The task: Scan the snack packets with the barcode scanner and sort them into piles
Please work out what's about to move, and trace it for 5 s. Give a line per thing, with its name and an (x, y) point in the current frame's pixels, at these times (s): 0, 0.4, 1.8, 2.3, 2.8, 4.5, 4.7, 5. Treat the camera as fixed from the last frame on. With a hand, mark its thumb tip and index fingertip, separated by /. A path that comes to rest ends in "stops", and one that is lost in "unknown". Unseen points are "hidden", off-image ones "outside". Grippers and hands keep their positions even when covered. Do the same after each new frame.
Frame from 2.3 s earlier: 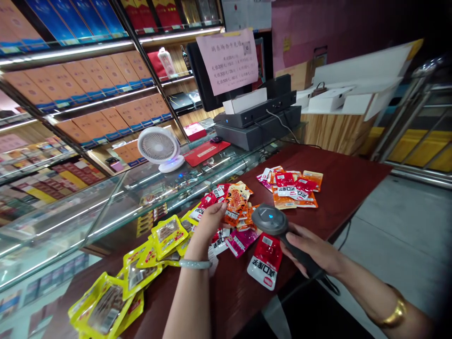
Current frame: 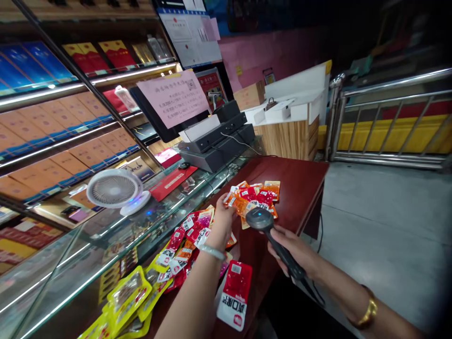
grey handheld barcode scanner: (266, 226) (268, 221) (262, 262) (265, 256) (272, 231) (250, 224) (254, 220) (250, 223)
orange snack packet: (239, 202) hidden (257, 204) (257, 204) hidden hidden hidden hidden
red and white snack packet: (234, 294) (234, 294) (235, 280) (233, 258) (242, 196) (230, 201) stops
red and white snack packet: hidden hidden hidden hidden hidden (228, 225) (246, 230) (246, 230)
right hand: (270, 229)/(263, 234) (271, 223)/(266, 230) (270, 270)/(263, 269) (274, 262)/(265, 265) (280, 236)/(271, 242) (254, 226)/(250, 235) (258, 223)/(256, 232) (254, 225)/(254, 234)

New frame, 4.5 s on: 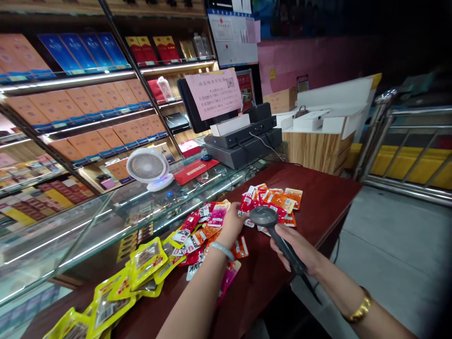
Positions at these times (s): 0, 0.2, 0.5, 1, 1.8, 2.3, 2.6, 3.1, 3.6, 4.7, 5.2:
grey handheld barcode scanner: (270, 223) (275, 220) (270, 222) (265, 225) (272, 223) (276, 218) (276, 215) (269, 217) (267, 219) (280, 212) (280, 213)
red and white snack packet: (249, 218) (266, 227) (266, 227) (266, 227) hidden hidden hidden hidden hidden hidden hidden
magenta snack packet: (218, 216) (218, 216) (218, 214) (219, 211) (257, 232) (258, 205) (258, 198) (257, 202) (257, 202) hidden hidden
orange snack packet: hidden hidden hidden hidden hidden hidden hidden (223, 209) (222, 210) (255, 205) (258, 207)
left hand: (248, 215)/(242, 205) (258, 210)/(256, 200) (232, 209)/(229, 208) (226, 217)/(216, 212) (262, 235)/(248, 211) (275, 227)/(266, 206) (276, 221)/(268, 199) (219, 209)/(223, 203) (223, 202)/(223, 204) (253, 203)/(251, 207) (257, 200)/(257, 201)
right hand: (275, 226)/(268, 233) (279, 224)/(275, 233) (275, 225)/(273, 234) (269, 228)/(266, 236) (277, 223)/(270, 230) (281, 221)/(272, 226) (282, 216)/(272, 222) (275, 218)/(267, 227) (273, 222)/(266, 228) (285, 216)/(283, 226) (284, 217)/(287, 230)

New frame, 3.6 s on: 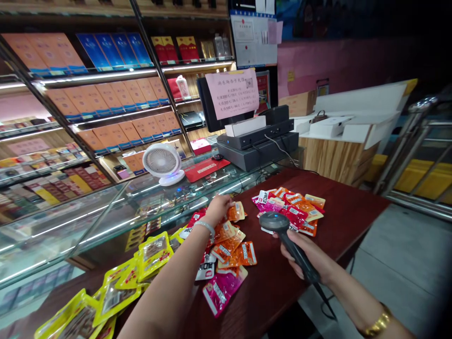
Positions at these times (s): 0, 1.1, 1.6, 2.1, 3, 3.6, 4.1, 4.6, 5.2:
grey handheld barcode scanner: (280, 228) (295, 222) (295, 223) (289, 226) (291, 221) (289, 231) (258, 237) stops
orange snack packet: (232, 212) (267, 211) (270, 213) (264, 221) hidden hidden hidden hidden hidden
orange snack packet: (239, 213) (239, 213) (239, 213) (237, 211) (264, 216) (262, 224) (270, 211) stops
left hand: (232, 204)/(232, 206) (264, 209)/(261, 212) (268, 205)/(268, 206) (243, 217)/(230, 202) (260, 222)/(259, 204) (254, 217)/(255, 209) (222, 231)/(211, 225) (220, 226)/(212, 226) (227, 233)/(218, 222)
right hand: (286, 231)/(277, 237) (301, 227)/(297, 238) (299, 228)/(301, 243) (293, 232)/(292, 240) (296, 227)/(292, 234) (295, 240)/(289, 243) (265, 244)/(261, 251) (266, 242)/(258, 247) (268, 242)/(259, 246)

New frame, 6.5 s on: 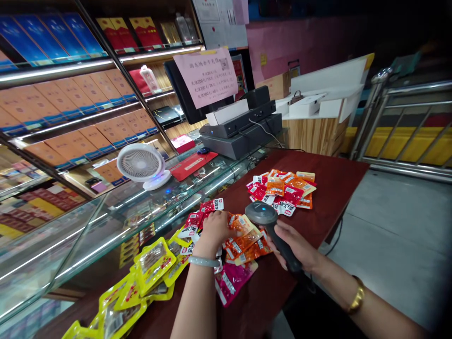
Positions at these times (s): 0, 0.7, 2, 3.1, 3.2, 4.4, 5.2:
orange snack packet: (241, 227) (240, 225) (262, 193) hidden hidden hidden hidden
orange snack packet: (244, 242) (244, 242) (242, 233) (238, 212) (239, 211) (258, 197) hidden
orange snack packet: hidden hidden hidden hidden hidden (245, 220) (326, 179)
left hand: (237, 231)/(231, 217) (234, 232)/(228, 219) (246, 224)/(242, 209) (237, 220)/(231, 213) (238, 219)/(232, 212) (245, 223)/(242, 217) unknown

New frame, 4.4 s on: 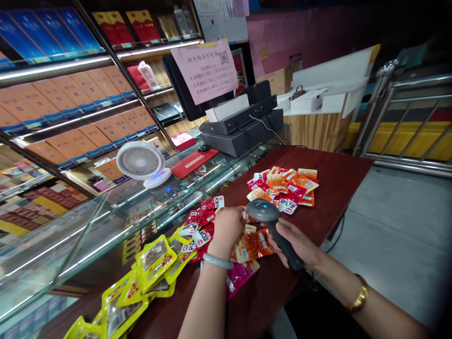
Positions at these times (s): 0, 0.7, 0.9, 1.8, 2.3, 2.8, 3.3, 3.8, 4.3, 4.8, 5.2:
grey handheld barcode scanner: (267, 217) (272, 212) (271, 213) (265, 221) (265, 223) (267, 222) (269, 218) (269, 218) (263, 226) (263, 225) (266, 222)
orange snack packet: (245, 218) (327, 176) stops
orange snack packet: hidden (227, 217) (240, 224) (233, 218) (233, 218) (240, 210) (245, 203) (248, 197) (248, 197) hidden hidden
orange snack packet: (253, 246) (253, 246) (253, 246) (253, 246) (253, 246) (253, 246) (253, 246) (258, 239) (238, 217) (240, 205) (260, 200)
right hand: (275, 224)/(265, 226) (280, 218)/(266, 220) (280, 219)/(266, 221) (275, 226)/(271, 234) (275, 229)/(268, 236) (278, 227)/(271, 234) (278, 225)/(267, 228) (278, 226)/(267, 229) (274, 230)/(268, 239) (273, 230)/(262, 236) (275, 230)/(263, 233)

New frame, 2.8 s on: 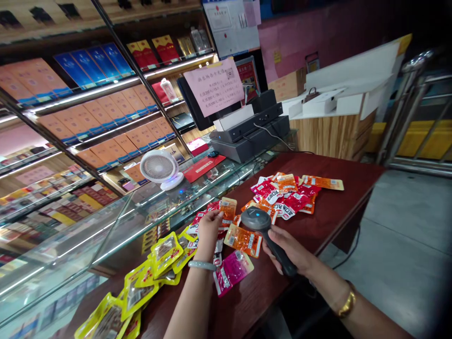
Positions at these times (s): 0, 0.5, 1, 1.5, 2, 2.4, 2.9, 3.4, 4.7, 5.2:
grey handheld barcode scanner: (261, 226) (263, 222) (263, 222) (256, 229) (258, 228) (260, 225) (261, 225) (260, 225) (266, 219) (270, 216)
orange snack packet: (239, 213) (245, 207) (249, 201) (249, 201) hidden hidden hidden hidden hidden hidden
orange snack packet: (244, 240) (244, 240) (251, 241) (235, 220) (239, 209) (259, 205) (259, 205) (259, 205) hidden hidden
orange snack packet: hidden hidden hidden hidden hidden (228, 222) (231, 221) (217, 208) (241, 205) (257, 194)
right hand: (268, 230)/(264, 237) (270, 229)/(261, 232) (269, 230)/(262, 233) (265, 233)/(262, 242) (265, 234)/(257, 239) (267, 233)/(257, 236) (267, 231)/(257, 234) (267, 232)/(258, 235) (275, 225)/(262, 228) (279, 224)/(268, 228)

